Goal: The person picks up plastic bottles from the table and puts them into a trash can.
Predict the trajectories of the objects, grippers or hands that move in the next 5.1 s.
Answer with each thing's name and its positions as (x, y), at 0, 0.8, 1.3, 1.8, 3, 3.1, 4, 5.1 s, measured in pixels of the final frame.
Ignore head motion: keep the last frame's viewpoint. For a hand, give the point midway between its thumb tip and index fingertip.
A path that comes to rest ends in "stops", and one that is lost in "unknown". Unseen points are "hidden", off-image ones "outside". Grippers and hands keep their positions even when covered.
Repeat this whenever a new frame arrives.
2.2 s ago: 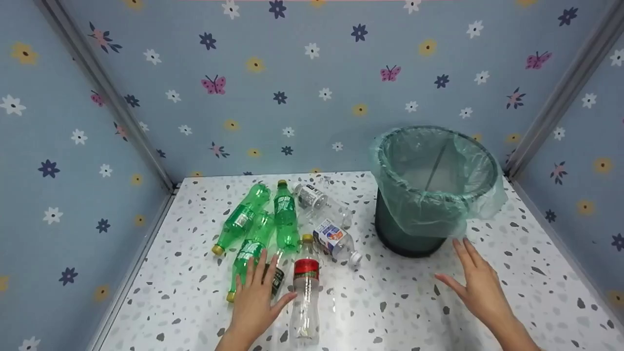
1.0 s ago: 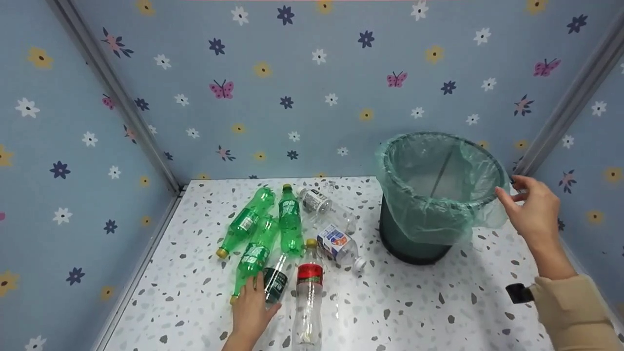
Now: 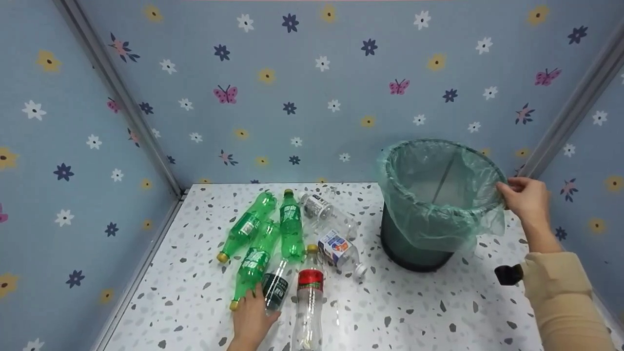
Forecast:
clear bottle with dark green label: (275, 289) (279, 280) (298, 257) (331, 221) (415, 171) (417, 171) hidden (411, 193)
left hand: (263, 293) (265, 285) (285, 260) (316, 227) (403, 163) (405, 165) (415, 170) (343, 213)

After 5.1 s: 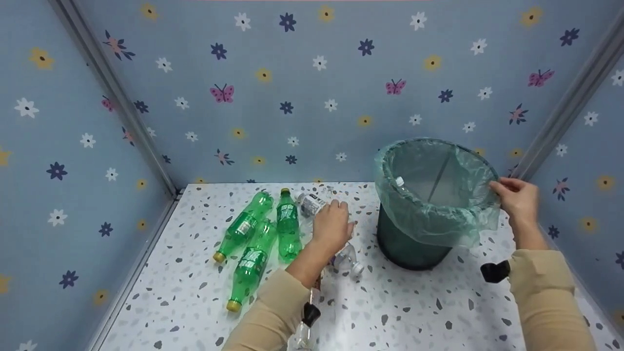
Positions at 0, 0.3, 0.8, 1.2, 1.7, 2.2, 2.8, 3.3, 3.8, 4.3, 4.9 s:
clear bottle with red label: (314, 294) (314, 294) (314, 294) (309, 298) (309, 298) (309, 295) (308, 283) (319, 257) (340, 226) (370, 191) (407, 168)
left hand: (340, 212) (324, 232) (307, 260) (303, 272) (304, 281) (303, 278) (302, 260) (311, 237) (330, 208) (362, 175) (405, 157)

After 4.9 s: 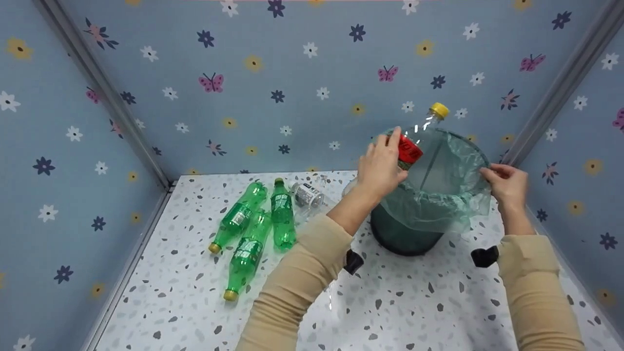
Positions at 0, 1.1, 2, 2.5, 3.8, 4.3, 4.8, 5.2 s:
clear bottle with red label: (398, 158) (434, 174) stops
green soda bottle with yellow cap: (248, 252) (248, 252) (248, 252) (248, 252) (249, 248) (248, 249) (255, 244) (270, 232)
left hand: (396, 146) (416, 161) (369, 168) (324, 185) (246, 237) (242, 244) (248, 239) (262, 226)

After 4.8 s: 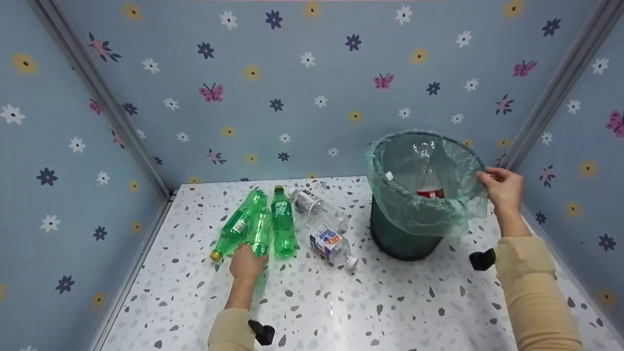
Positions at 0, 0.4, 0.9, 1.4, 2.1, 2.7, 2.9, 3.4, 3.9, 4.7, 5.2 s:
green soda bottle with yellow cap: (255, 251) (271, 239) (292, 223) (321, 204) (364, 174) (400, 156) (402, 159) (408, 171) (403, 178) (397, 189) (397, 189)
left hand: (248, 247) (262, 232) (284, 214) (314, 198) (355, 172) (389, 155) (394, 155) (403, 161) (392, 160) (344, 188) (325, 216)

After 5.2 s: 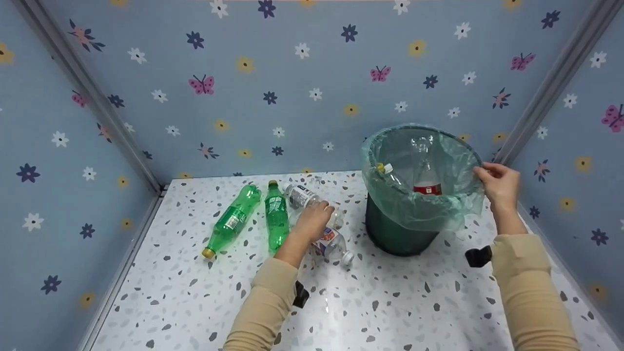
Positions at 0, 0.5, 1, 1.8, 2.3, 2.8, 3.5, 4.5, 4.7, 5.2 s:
clear bottle with blue and orange label: (326, 238) (326, 238) (326, 236) (328, 239) (328, 229) (330, 213) (361, 178) (400, 161) (401, 160) (431, 190)
left hand: (321, 212) (314, 225) (315, 225) (320, 231) (317, 222) (322, 207) (350, 170) (401, 153) (403, 151) (393, 158)

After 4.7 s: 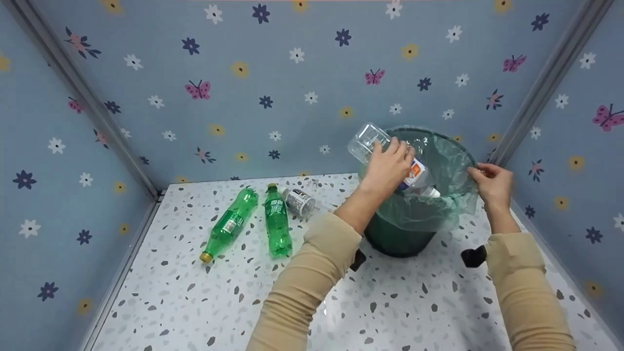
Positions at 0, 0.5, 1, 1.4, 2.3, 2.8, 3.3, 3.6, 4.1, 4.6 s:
clear bottle with blue and orange label: (396, 162) (427, 191) stops
left hand: (397, 153) (388, 160) (359, 166) (331, 177) (276, 205) (271, 215) (273, 220) (271, 220) (269, 222) (277, 214)

